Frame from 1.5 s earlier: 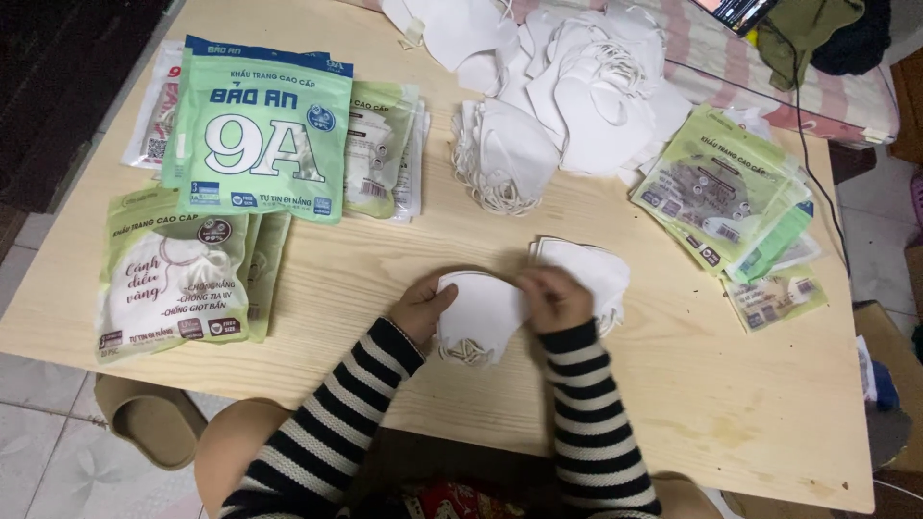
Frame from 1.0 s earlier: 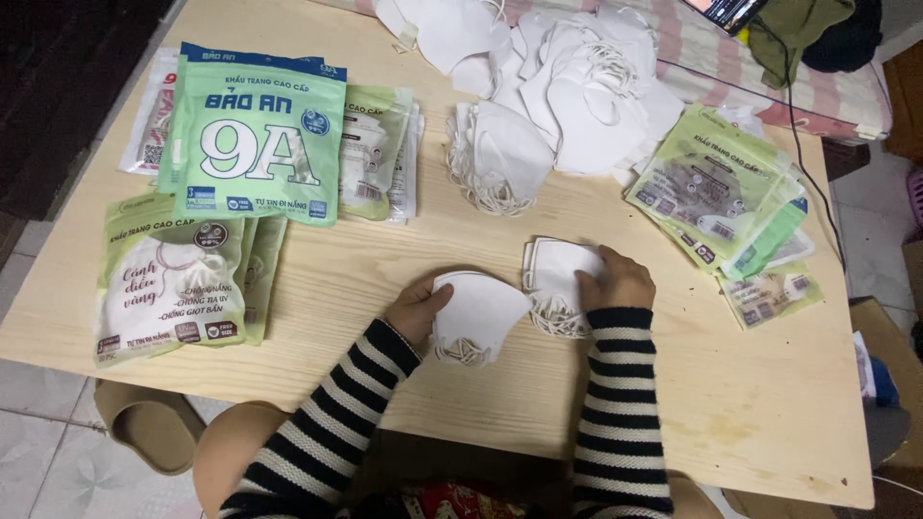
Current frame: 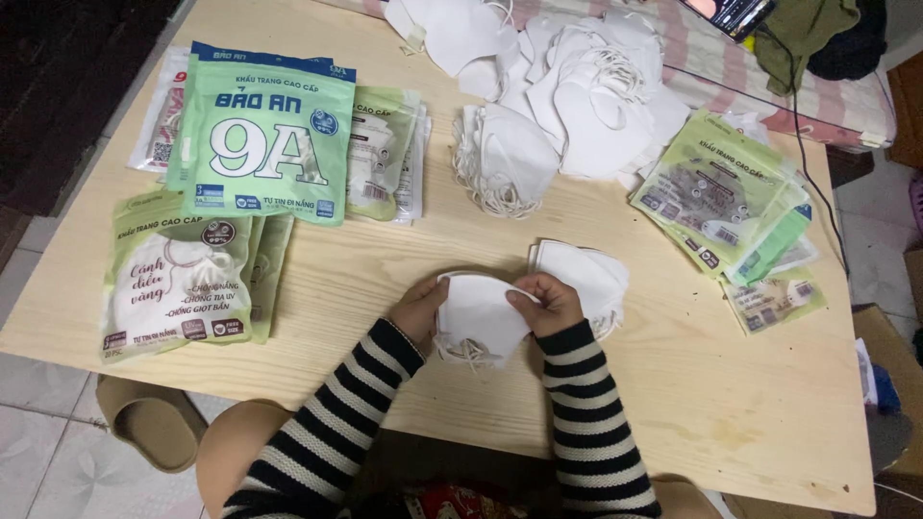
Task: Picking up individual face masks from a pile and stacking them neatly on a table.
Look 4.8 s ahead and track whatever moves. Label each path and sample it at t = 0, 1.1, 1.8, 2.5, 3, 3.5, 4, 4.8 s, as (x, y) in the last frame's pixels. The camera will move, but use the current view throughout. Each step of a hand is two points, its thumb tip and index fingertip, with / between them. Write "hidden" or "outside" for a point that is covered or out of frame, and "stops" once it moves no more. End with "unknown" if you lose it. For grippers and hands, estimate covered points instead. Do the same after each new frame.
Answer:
white face mask: (587, 277) (570, 289) (484, 313) (481, 317) (488, 316) (490, 317) (479, 316) hidden
white face mask: hidden hidden (590, 282) (590, 282) (570, 282) (570, 283) (557, 314) (493, 319)
left hand: (452, 276)/(465, 280) (460, 285)/(468, 281) (460, 283)/(471, 285) (469, 281)/(475, 282) (465, 289)/(473, 284) stops
right hand: (509, 293)/(515, 286) (604, 276)/(620, 264) (514, 287)/(520, 282) (505, 293)/(510, 283) (572, 276)/(594, 247) (573, 278)/(579, 242) (570, 290)/(575, 274) (560, 259)/(570, 246)

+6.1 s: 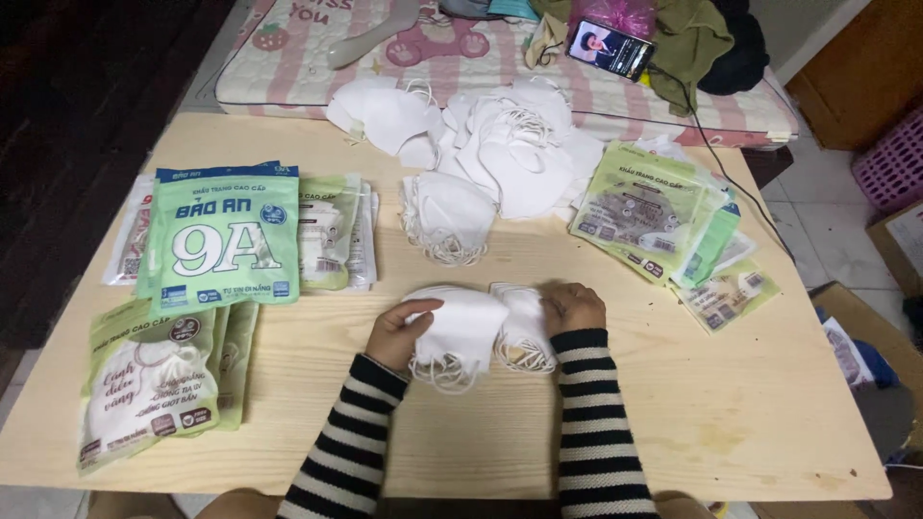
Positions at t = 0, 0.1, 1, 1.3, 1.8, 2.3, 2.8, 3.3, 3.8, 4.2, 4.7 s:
stack of white face masks: (454, 334) (458, 338) (458, 346) (455, 344) (452, 341) (460, 346) (450, 344) (459, 350) (458, 351) (460, 354) (466, 353)
white face mask: hidden hidden (513, 314) (524, 315) (533, 310) (471, 340) (462, 325) (464, 346) (462, 347) hidden hidden
white face mask: hidden hidden hidden hidden hidden hidden hidden (524, 315) (536, 303) (469, 346) (471, 347)
left hand: (430, 313)/(435, 297) (435, 315)/(439, 300) (436, 316)/(440, 310) (433, 314)/(434, 308) (430, 305)/(441, 294) (434, 313)/(450, 304) (414, 306)/(426, 298) (432, 314)/(446, 316) stops
right hand: (545, 301)/(548, 297) (552, 295)/(553, 291) (527, 298)/(532, 290) (530, 316)/(544, 286) (563, 291)/(563, 287) (494, 310)/(497, 303) (518, 301)/(532, 280) (531, 319)/(544, 288) (566, 289)/(573, 285) (491, 327)/(497, 320) (529, 311)/(539, 285)

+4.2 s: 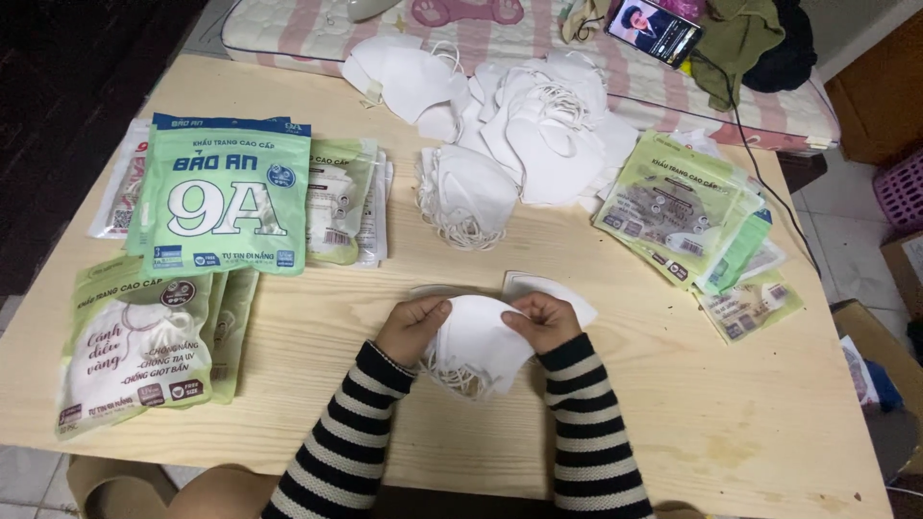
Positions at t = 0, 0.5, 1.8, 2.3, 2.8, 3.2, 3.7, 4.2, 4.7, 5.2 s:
white face mask: (554, 293) (540, 303) (480, 332) (481, 329) (509, 323) (500, 325) (483, 325) (518, 299) (477, 337) (480, 337)
right hand: (506, 317)/(512, 310) (548, 305)/(561, 278) (510, 305)/(515, 298) (517, 300)/(519, 297) (541, 297)/(544, 294) (508, 318)/(518, 299) (502, 312)/(509, 307) (553, 285)/(555, 281) (496, 313)/(498, 309) (552, 309)/(575, 286)

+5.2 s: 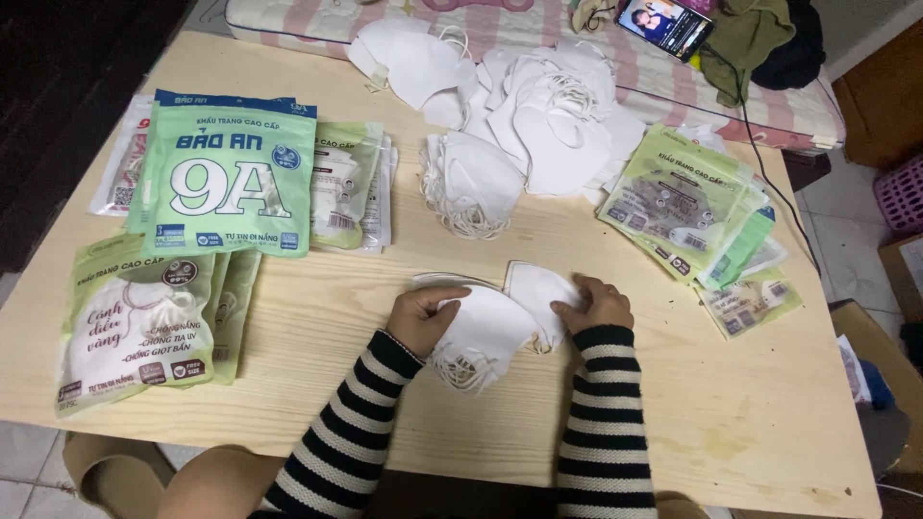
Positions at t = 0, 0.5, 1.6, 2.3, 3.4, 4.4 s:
stack of white face masks: (476, 334) (477, 333) (478, 338) (480, 335) (474, 350) (537, 309)
white face mask: (544, 294) (568, 282) (484, 320) (484, 321) hidden hidden
white face mask: hidden hidden (539, 292) (580, 269) (422, 279) (471, 316)
left hand: (456, 303)/(468, 289) (454, 305)/(466, 296) (449, 286)/(457, 283) (448, 282)/(461, 276) (389, 260)/(395, 242) (445, 285)/(452, 278)
right hand: (555, 303)/(578, 281) (606, 274)/(612, 277) (543, 304)/(567, 277) (601, 274)/(622, 259) (454, 306)/(466, 283) (550, 300)/(572, 273)

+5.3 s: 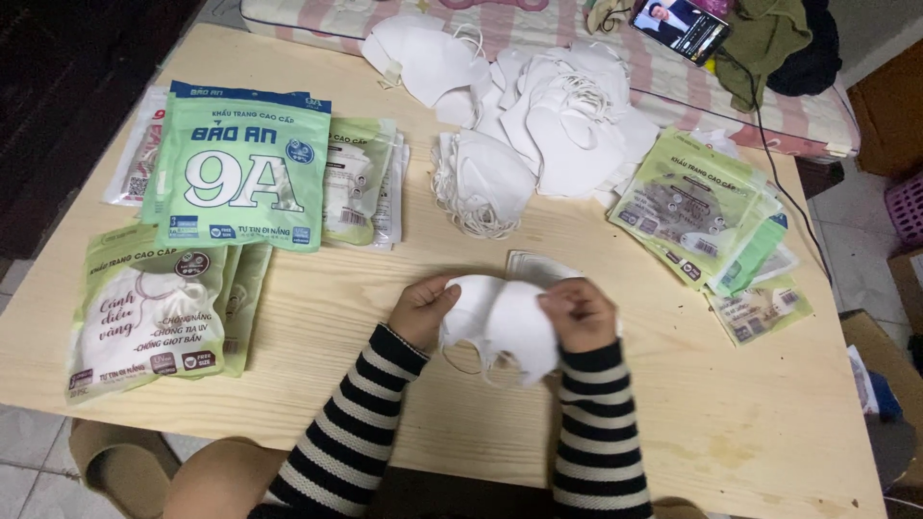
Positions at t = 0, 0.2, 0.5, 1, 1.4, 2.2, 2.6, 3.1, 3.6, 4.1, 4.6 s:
white face mask: (466, 313) (476, 327) (477, 328) (475, 333) (474, 335) (478, 328) stops
white face mask: (522, 326) (486, 330) (484, 330) (484, 335) (483, 337) (484, 328) (488, 318) (484, 319) (478, 317) hidden hidden
white face mask: hidden (588, 308) (588, 308) (588, 308) (588, 308) (588, 308) (574, 308) (561, 307) (565, 304) (481, 327) (486, 322)
white face mask: hidden hidden hidden hidden hidden hidden hidden hidden hidden (584, 307) (558, 307)
left hand: (461, 286)/(471, 278) (466, 293)/(478, 283) (468, 294)/(482, 285) (463, 291)/(480, 291) (462, 288)/(478, 295) (468, 288)/(482, 298) (465, 287)/(475, 287) (460, 287)/(469, 283) (460, 286)/(470, 290) (465, 285)/(479, 295) (462, 290)/(472, 288)
right hand: (539, 296)/(549, 286) (498, 304)/(507, 291) (501, 297)/(510, 283) (505, 301)/(508, 294) (502, 302)/(504, 294) (506, 289)/(514, 280) (545, 279)/(552, 268) (575, 304)/(583, 288) (610, 286)/(616, 280) (503, 303)/(506, 294) (568, 305)/(584, 281)

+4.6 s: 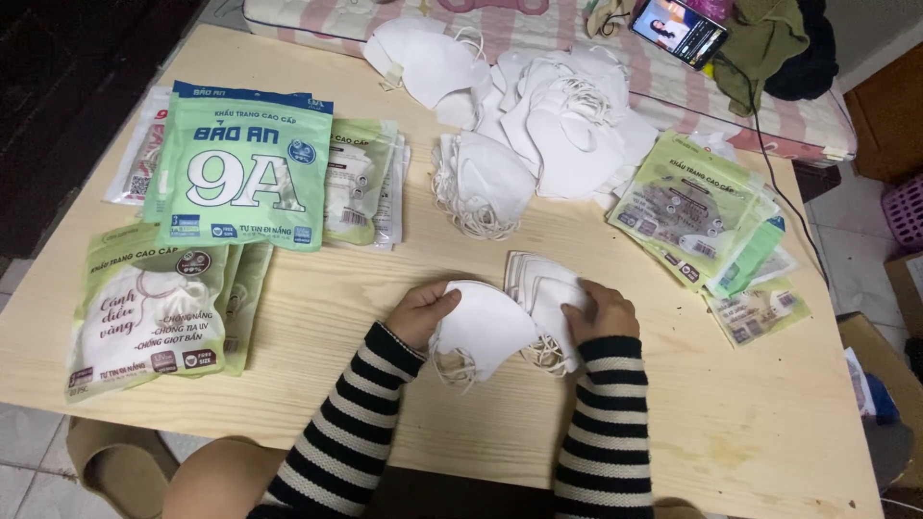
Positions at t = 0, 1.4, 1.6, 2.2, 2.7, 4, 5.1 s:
white face mask: (557, 308) (566, 304) (562, 308) (479, 334) (485, 321) hidden hidden
white face mask: hidden hidden hidden (580, 307) (556, 304) (485, 335) (488, 337)
right hand: (567, 307)/(583, 283) (606, 283)/(612, 282) (595, 288)/(606, 282) (494, 306)/(500, 297) (558, 307)/(578, 280) (507, 304)/(516, 298) (507, 303)/(516, 296)

